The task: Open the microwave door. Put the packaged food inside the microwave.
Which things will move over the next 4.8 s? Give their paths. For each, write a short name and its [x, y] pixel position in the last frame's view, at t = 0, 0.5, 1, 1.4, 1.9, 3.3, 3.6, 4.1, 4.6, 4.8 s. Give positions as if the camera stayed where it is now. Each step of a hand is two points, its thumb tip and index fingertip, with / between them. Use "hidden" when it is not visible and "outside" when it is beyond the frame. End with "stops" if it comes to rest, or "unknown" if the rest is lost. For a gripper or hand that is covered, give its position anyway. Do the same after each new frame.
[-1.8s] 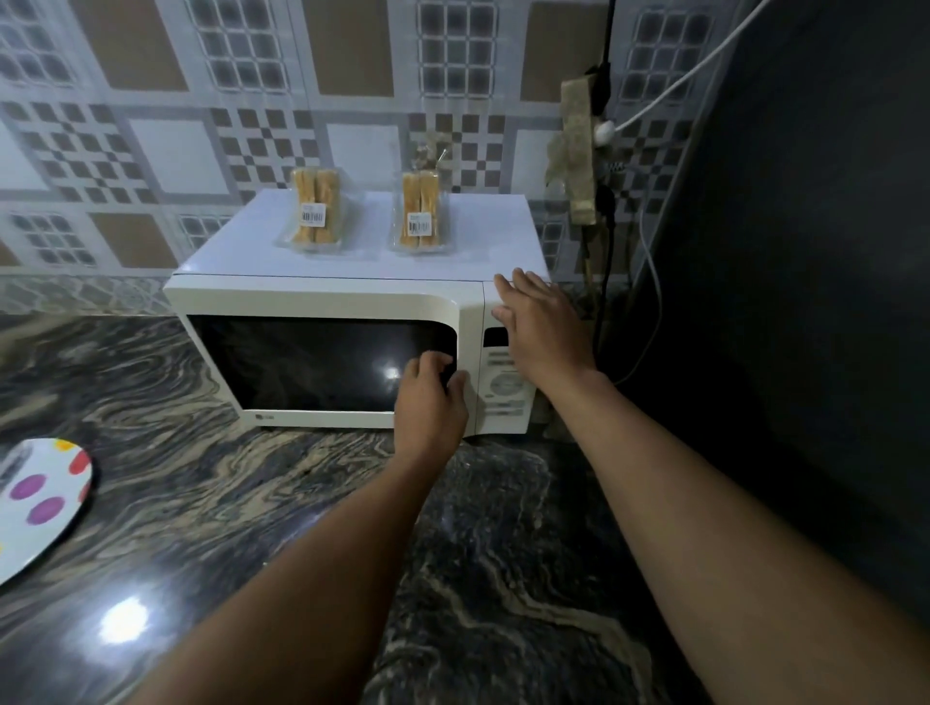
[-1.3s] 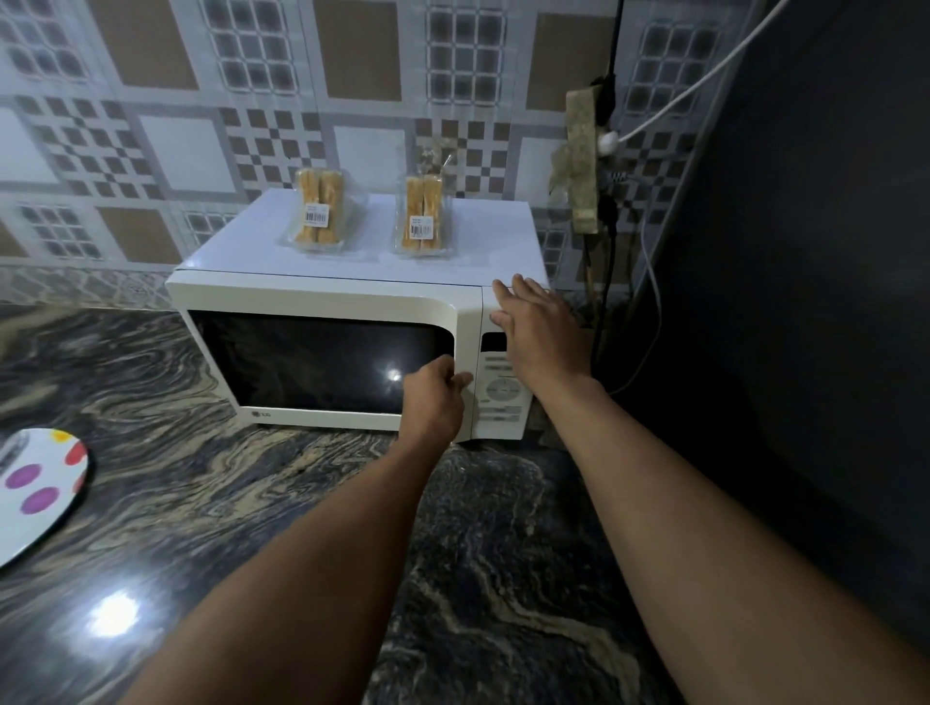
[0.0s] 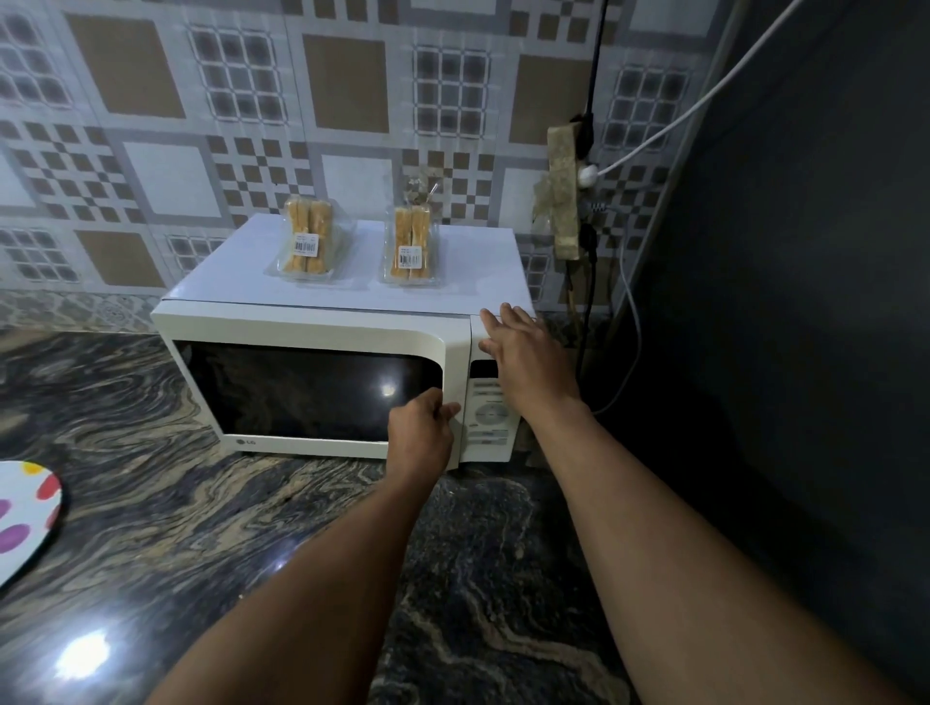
white microwave door with black window: [320, 385] [321, 390] [309, 384] [291, 401] [291, 466] [148, 486] [102, 458] [130, 433] stops
left hand: [450, 406]/[442, 428] [448, 422]/[435, 445] [436, 355]/[431, 326] [409, 367]/[405, 368] [325, 428]/[308, 400] [101, 430]/[64, 366] [143, 394]/[131, 353] [270, 261]/[221, 195] [352, 258]/[269, 196] [351, 264]/[276, 208]
right hand: [487, 336]/[487, 303] [519, 344]/[489, 295] [504, 348]/[490, 300] [484, 349]/[482, 323] [403, 365]/[409, 307] [323, 373]/[337, 299] [319, 356]/[345, 295] [365, 261]/[412, 214] [374, 268]/[441, 211] [373, 269]/[444, 226]

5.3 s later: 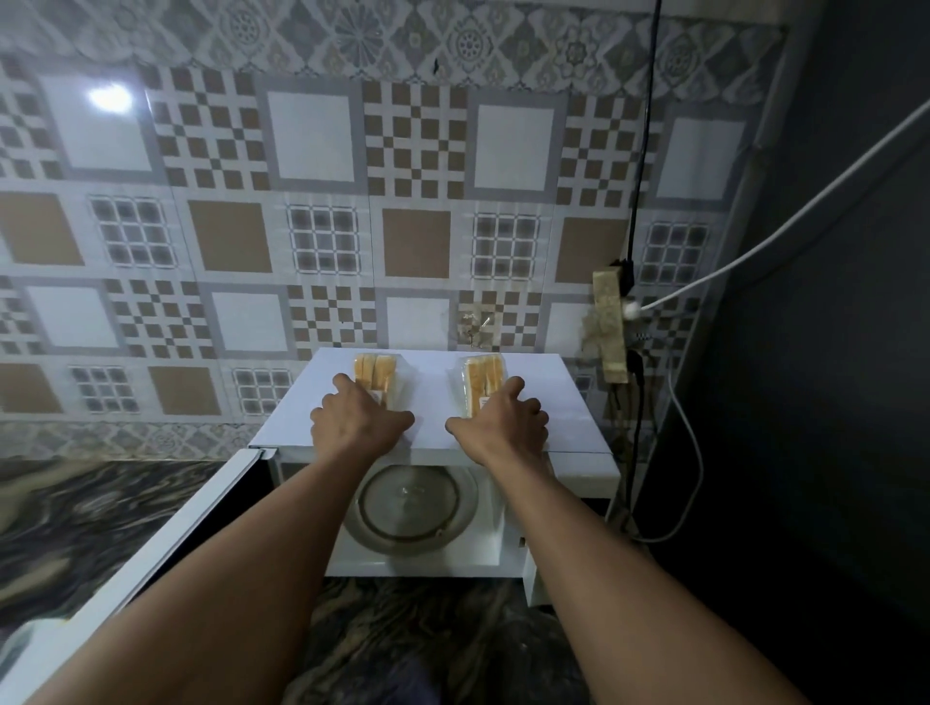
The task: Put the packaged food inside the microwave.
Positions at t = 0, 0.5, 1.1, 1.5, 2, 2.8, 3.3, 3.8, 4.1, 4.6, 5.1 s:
clear plastic sandwich box with barcode: [484, 382] [503, 469] [491, 685] outside [487, 697] outside outside outside outside [486, 703] [483, 666]
clear plastic sandwich box with barcode: [376, 381] [342, 470] [326, 682] outside [333, 692] outside outside stops
triangular sandwich halves: [484, 378] [505, 470] [489, 704] outside outside outside outside outside outside outside outside
triangular sandwich halves: [376, 375] [338, 461] [320, 672] [330, 703] [330, 690] [322, 701] outside stops
left hand: [410, 419]/[354, 395] [393, 527]/[305, 494] outside outside outside outside outside outside outside outside/[452, 635] [461, 641]/[460, 586]
right hand: [452, 425]/[508, 393] [449, 540]/[540, 488] outside outside outside outside outside outside outside outside outside/[527, 668]

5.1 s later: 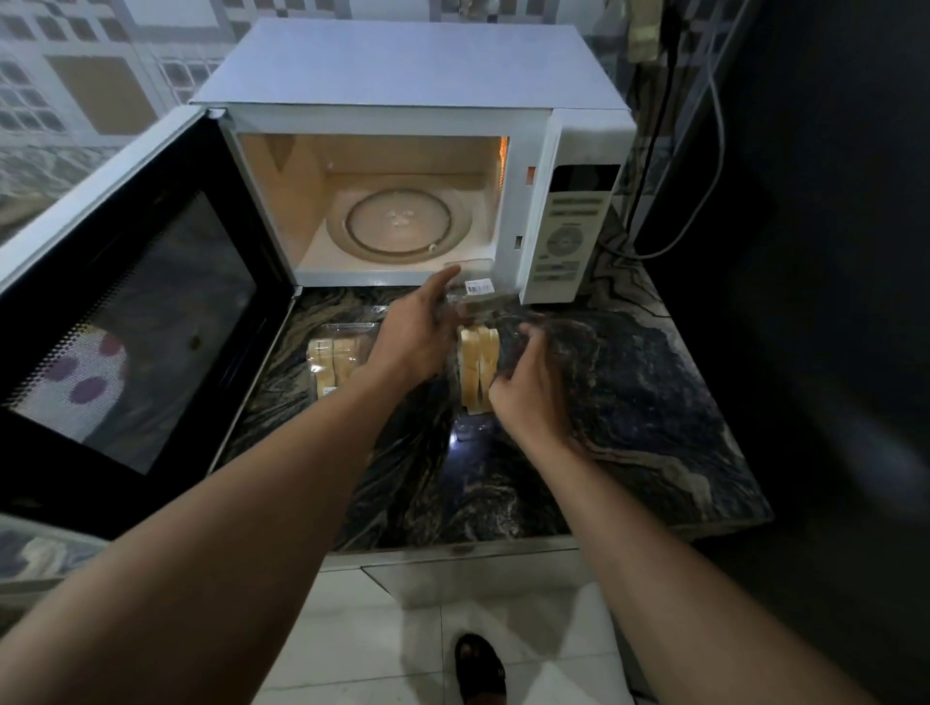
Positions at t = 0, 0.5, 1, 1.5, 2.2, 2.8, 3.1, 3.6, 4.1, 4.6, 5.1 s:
clear plastic sandwich box with barcode: [480, 334] [474, 315] [480, 316] [475, 345] [482, 362] stops
triangular sandwich halves: [478, 368] [474, 350] [479, 351] [503, 346] [568, 309] [462, 229] [436, 213] [419, 199] [420, 201] [417, 209] [417, 209]
left hand: [458, 302]/[455, 260] [450, 290]/[448, 250] [455, 294]/[454, 252] [450, 308]/[456, 260] [429, 381]/[450, 302] [433, 351]/[422, 322] [435, 321]/[423, 303] [431, 325]/[424, 307] [433, 322]/[420, 308] [433, 387]/[428, 346] [369, 468]/[383, 459]
right hand: [503, 372]/[519, 329] [467, 365]/[487, 370] [479, 366]/[502, 358] [490, 368]/[523, 359] [553, 337]/[592, 327] [448, 252]/[483, 236] [420, 230]/[441, 228] [401, 213]/[422, 204] [411, 222]/[434, 216] [424, 248]/[430, 247] [373, 394]/[367, 388]

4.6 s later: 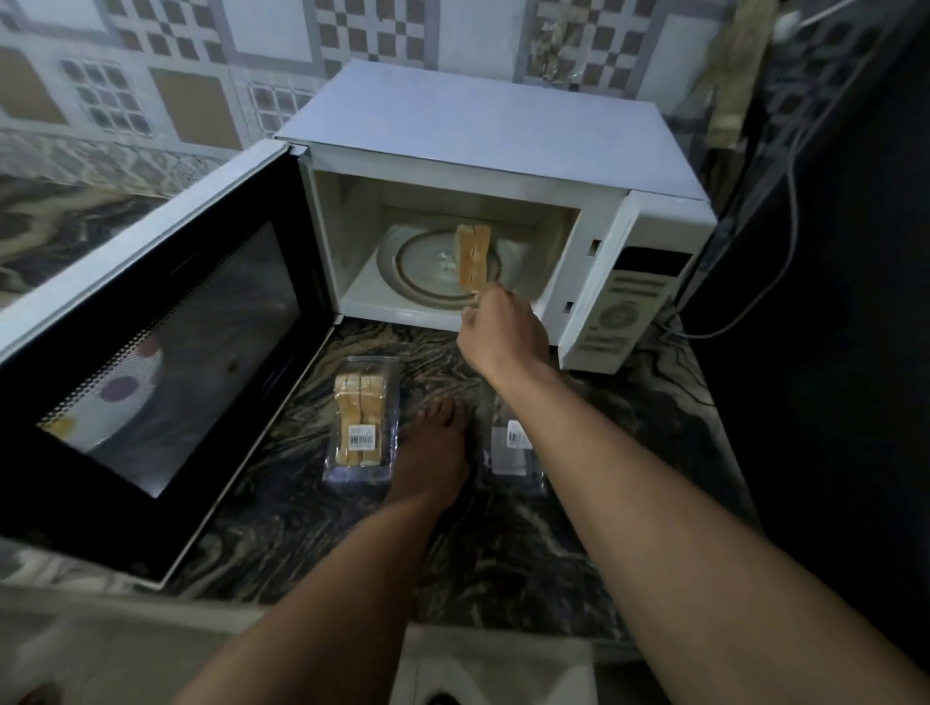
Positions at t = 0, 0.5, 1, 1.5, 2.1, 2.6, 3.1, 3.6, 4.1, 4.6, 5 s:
clear plastic sandwich box with barcode: [362, 419] [362, 419] [360, 419] [365, 415] [363, 400] [362, 397] [373, 359] [371, 350] [366, 355] [349, 384] [340, 400]
triangular sandwich halves: [359, 417] [359, 417] [359, 417] [359, 417] [359, 417] [359, 417] [364, 402] [368, 392] [366, 394] [386, 416] [427, 401]
left hand: [458, 444]/[459, 398] [381, 527]/[397, 517] [315, 481]/[314, 464] [340, 477]/[332, 477] [324, 456]/[315, 460] [326, 380]/[336, 351] [336, 340]/[339, 319] [332, 333]/[333, 311] [321, 339]/[326, 316] [298, 357]/[302, 330] [305, 402]/[298, 369]
right hand: [476, 307]/[481, 306] [400, 449]/[394, 441] [365, 479]/[362, 489] [375, 476]/[369, 454] [371, 426]/[362, 416] [373, 374]/[367, 366] [349, 424]/[372, 421] [344, 422]/[394, 396] [345, 417]/[386, 408] [369, 444]/[408, 430] [408, 426]/[450, 415]

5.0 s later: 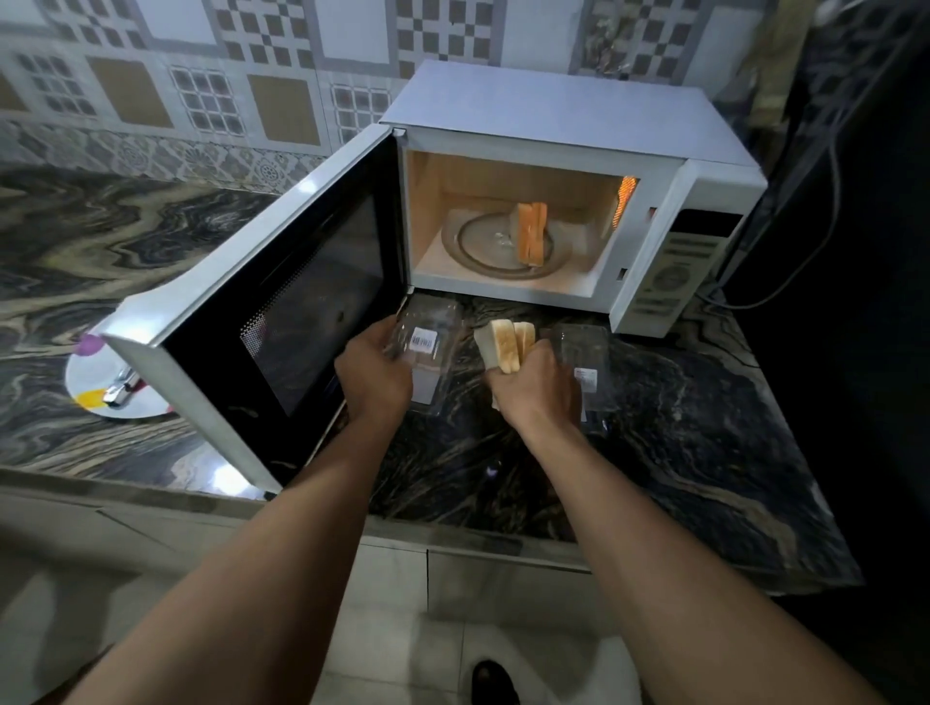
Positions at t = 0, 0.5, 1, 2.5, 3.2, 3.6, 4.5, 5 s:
clear plastic sandwich box with barcode: [423, 352] [423, 361] [423, 361] [423, 361] [423, 361] [423, 361] [439, 367] [442, 370]
triangular sandwich halves: [506, 346] [539, 295] [528, 258] [492, 214] [492, 231] stops
left hand: [406, 343]/[397, 317] [488, 384]/[507, 355] [518, 363]/[512, 333] [522, 349]/[513, 321] [511, 420]/[520, 390] [443, 445]/[451, 449] [405, 409]/[406, 413] [411, 404]/[409, 408]
right hand: [492, 365]/[525, 358] [520, 316]/[561, 306] [513, 274]/[542, 267] [505, 219]/[501, 232] [506, 298]/[508, 284] [439, 342]/[458, 343] [441, 397]/[454, 386] [451, 405]/[454, 400]

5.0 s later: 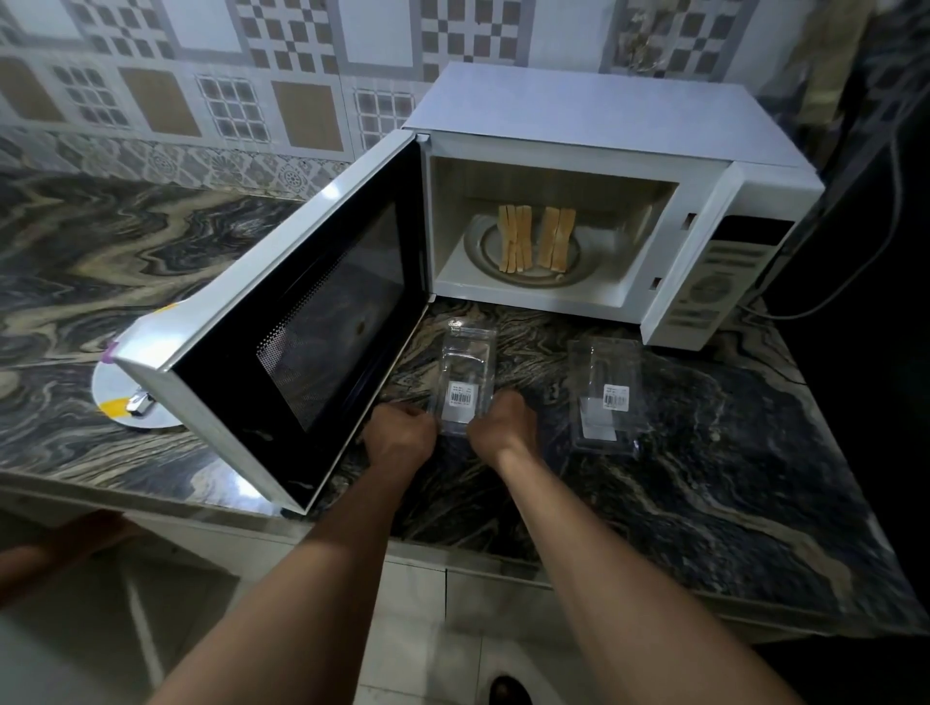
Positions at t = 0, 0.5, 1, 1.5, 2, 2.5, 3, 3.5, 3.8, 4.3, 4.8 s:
clear plastic sandwich box with barcode: [607, 392] [607, 392] [615, 397] [602, 400] [591, 400] [594, 394] [591, 393] [642, 325] [691, 212] [687, 69] [658, 65]
clear plastic sandwich box with barcode: [464, 382] [464, 382] [462, 383] [462, 383] [462, 383] [466, 376] [468, 372] [487, 294] [498, 182] [530, 79] [538, 80]
left hand: [431, 418]/[429, 422] [440, 399]/[426, 408] [555, 383]/[549, 390] [575, 446]/[578, 451] [570, 439]/[565, 452] [514, 416]/[456, 392] [500, 415]/[438, 390] [529, 350]/[459, 319] [546, 230]/[457, 213] [569, 109]/[505, 94] [576, 102]/[513, 90]
right hand: [473, 421]/[475, 415] [494, 406]/[501, 425] [626, 386]/[632, 363] [628, 439]/[626, 429] [616, 441]/[615, 440] [552, 412]/[641, 388] [557, 433]/[621, 408] [592, 379]/[682, 357] [629, 264]/[746, 239] [644, 117]/[732, 96] [617, 108]/[688, 95]

